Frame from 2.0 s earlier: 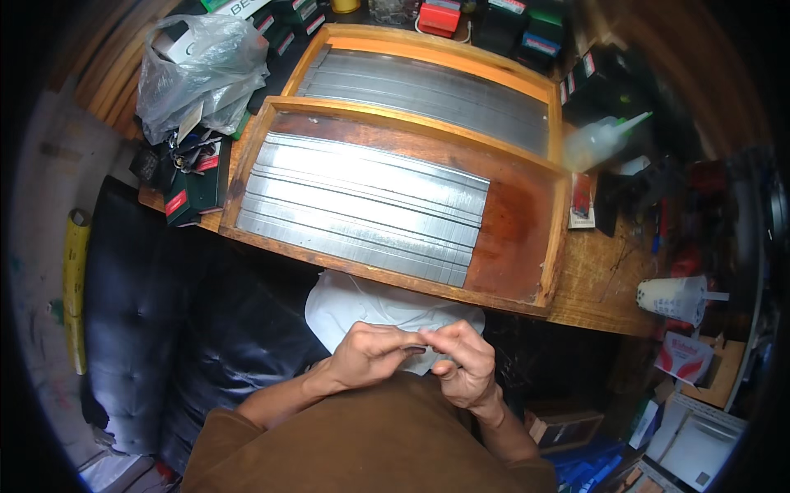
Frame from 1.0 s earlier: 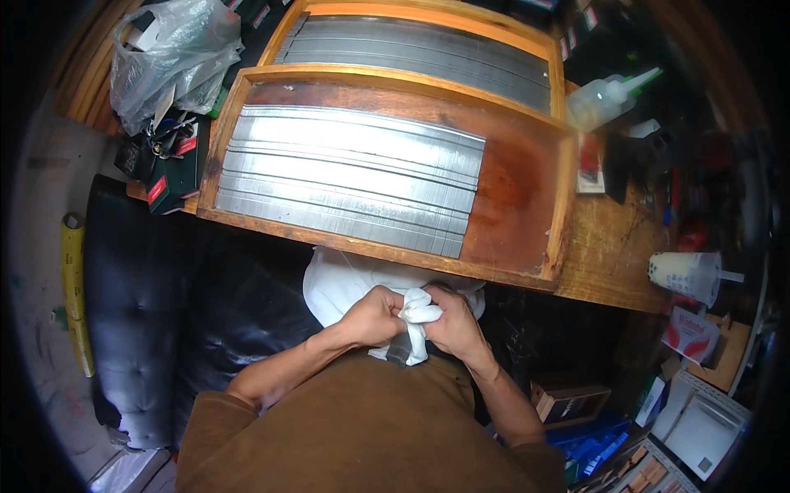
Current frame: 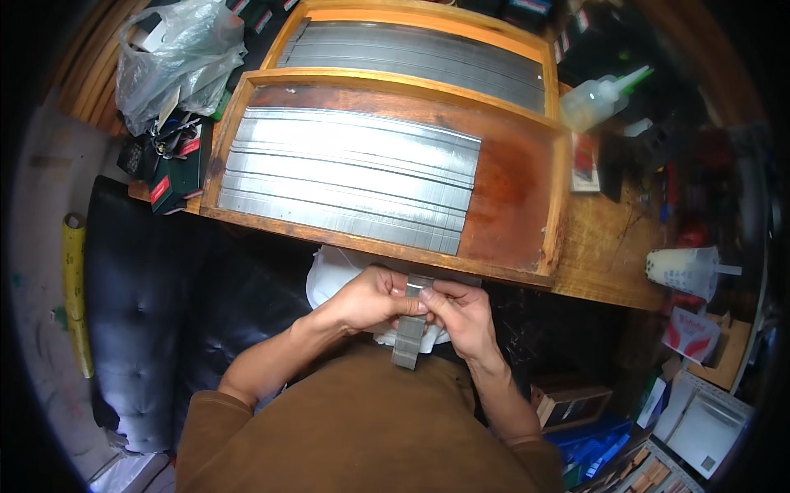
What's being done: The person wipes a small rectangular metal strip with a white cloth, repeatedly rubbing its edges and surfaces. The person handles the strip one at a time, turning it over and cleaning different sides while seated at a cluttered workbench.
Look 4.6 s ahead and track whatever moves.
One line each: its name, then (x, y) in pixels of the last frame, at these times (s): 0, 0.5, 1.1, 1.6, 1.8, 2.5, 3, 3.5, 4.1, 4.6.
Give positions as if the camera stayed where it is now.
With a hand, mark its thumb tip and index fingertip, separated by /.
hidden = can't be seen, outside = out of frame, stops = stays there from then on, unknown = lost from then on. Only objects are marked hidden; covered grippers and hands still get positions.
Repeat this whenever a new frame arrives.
left hand: (427, 304)/(428, 306) (403, 314)/(421, 302) (397, 318)/(416, 306) (396, 318)/(415, 304) (398, 319)/(415, 304) (401, 325)/(417, 314) stops
right hand: (422, 297)/(417, 291) (407, 315)/(411, 302) (399, 321)/(405, 307) (400, 323)/(405, 306) (401, 322)/(405, 306) (398, 326)/(403, 311) (403, 324)/(408, 312) (403, 326)/(411, 315) (402, 316)/(407, 307) (403, 315)/(408, 306)

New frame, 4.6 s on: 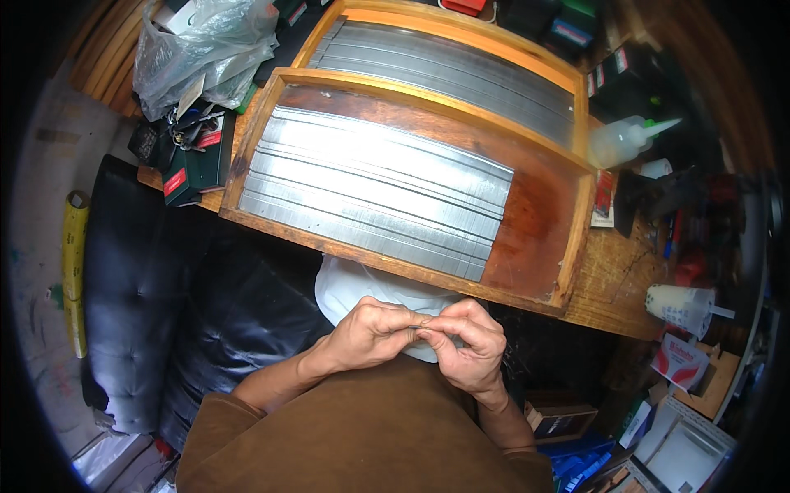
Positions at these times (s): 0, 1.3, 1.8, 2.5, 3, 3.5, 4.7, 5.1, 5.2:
stack of thin metal strips: (416, 330) (436, 349) (427, 332) (416, 333) (416, 326) (416, 327) (415, 343) stops
left hand: (422, 336)/(437, 321) (437, 349)/(452, 331) (429, 328)/(449, 317) (437, 318)/(435, 319) (425, 333)/(432, 321) (427, 337)/(435, 329) stops
right hand: (421, 330)/(427, 323) (454, 344)/(460, 338) (433, 335)/(436, 329) (432, 305)/(427, 304) (416, 327)/(420, 315) (419, 323)/(419, 309) (429, 320)/(429, 308) stops

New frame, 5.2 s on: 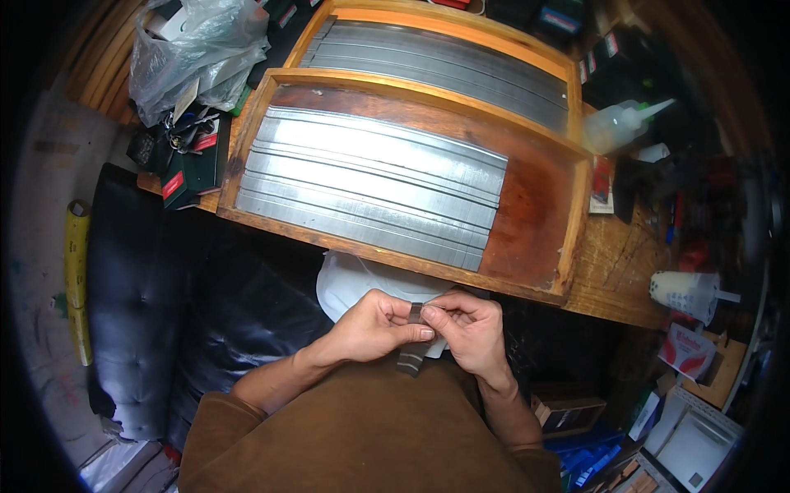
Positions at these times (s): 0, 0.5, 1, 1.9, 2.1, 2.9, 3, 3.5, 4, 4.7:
stack of thin metal strips: (416, 338) (415, 340) (417, 340) (413, 326) (421, 333) (424, 342) (421, 334) (413, 323) (430, 325) (427, 322)
left hand: (430, 333)/(437, 327) (430, 336)/(434, 332) (432, 335)/(435, 334) (430, 324)/(436, 317) (439, 331)/(445, 327) (442, 332)/(444, 333) (439, 315)/(435, 315) (429, 317)/(433, 308) (448, 303)/(445, 308) (443, 307)/(437, 310)
right hand: (427, 312)/(424, 305) (424, 316)/(423, 312) (426, 317)/(425, 313) (646, 289)/(641, 287) (540, 326)/(537, 324) (432, 312)/(427, 305) (437, 304)/(431, 297) (423, 310)/(427, 295) (410, 377)/(409, 365) (402, 375)/(402, 364)

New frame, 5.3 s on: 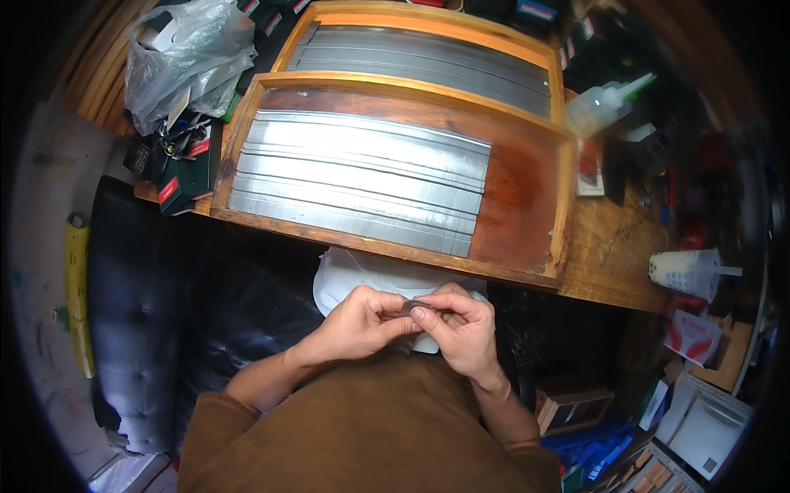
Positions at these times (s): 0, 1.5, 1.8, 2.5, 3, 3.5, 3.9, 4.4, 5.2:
right hand: (415, 314)/(416, 300) (413, 326)/(420, 315) (413, 327)/(421, 318) (414, 326)/(424, 321) (419, 324)/(426, 318) (600, 285)/(598, 284) (487, 316)/(489, 313) (422, 313)/(426, 306) (411, 321)/(414, 309)

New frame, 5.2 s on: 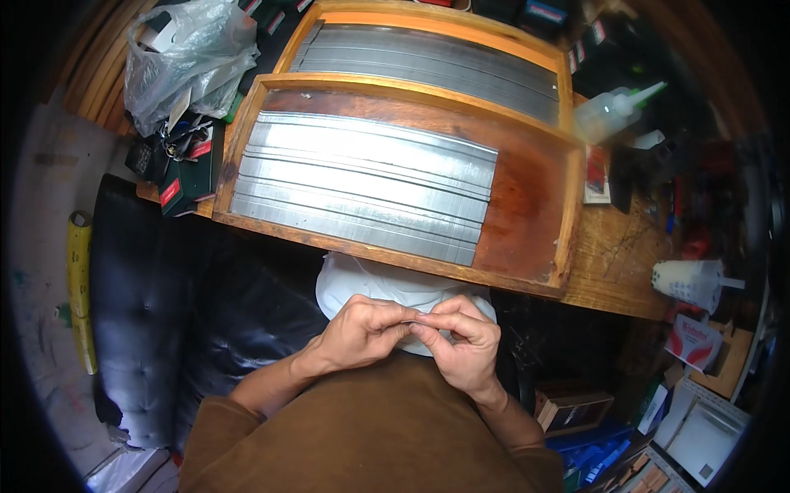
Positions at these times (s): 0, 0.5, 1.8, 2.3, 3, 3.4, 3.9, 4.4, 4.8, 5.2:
left hand: (413, 332)/(422, 317) (400, 330)/(417, 317) (403, 330)/(416, 318) (404, 330)/(421, 320) (415, 335)/(426, 321) (424, 328)/(428, 324) (425, 310)/(432, 302) (396, 330)/(418, 317) stops
right hand: (414, 326)/(417, 315) (407, 335)/(413, 321) (414, 328)/(422, 324) (499, 326)/(504, 325) (427, 332)/(429, 324) (422, 317)/(425, 306) (421, 300)/(421, 293) (408, 333)/(415, 322) (412, 333)/(421, 323) (411, 331)/(421, 324)

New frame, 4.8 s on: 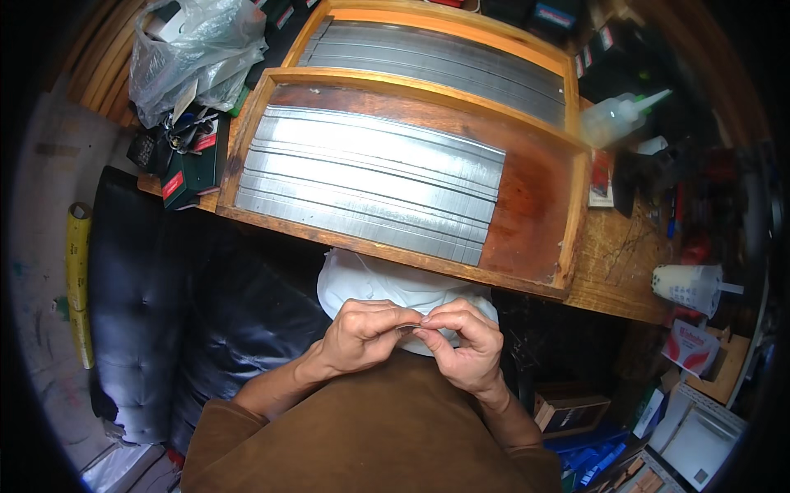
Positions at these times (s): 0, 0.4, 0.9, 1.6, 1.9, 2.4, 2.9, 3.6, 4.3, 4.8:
left hand: (399, 328)/(420, 317) (400, 330)/(418, 318) (402, 329)/(420, 318) (407, 329)/(422, 316) (412, 330)/(425, 318) (416, 329)/(429, 319) (424, 333)/(430, 321) (436, 303)/(436, 295) (434, 296)/(435, 299) (397, 328)/(421, 318)
right hand: (416, 332)/(425, 322) (415, 331)/(425, 324) (414, 332)/(425, 326) (418, 327)/(427, 323) (431, 325)/(439, 323) (651, 289)/(649, 286) (430, 327)/(434, 319) (432, 281)/(427, 277) (432, 284)/(425, 282) (415, 334)/(418, 322)

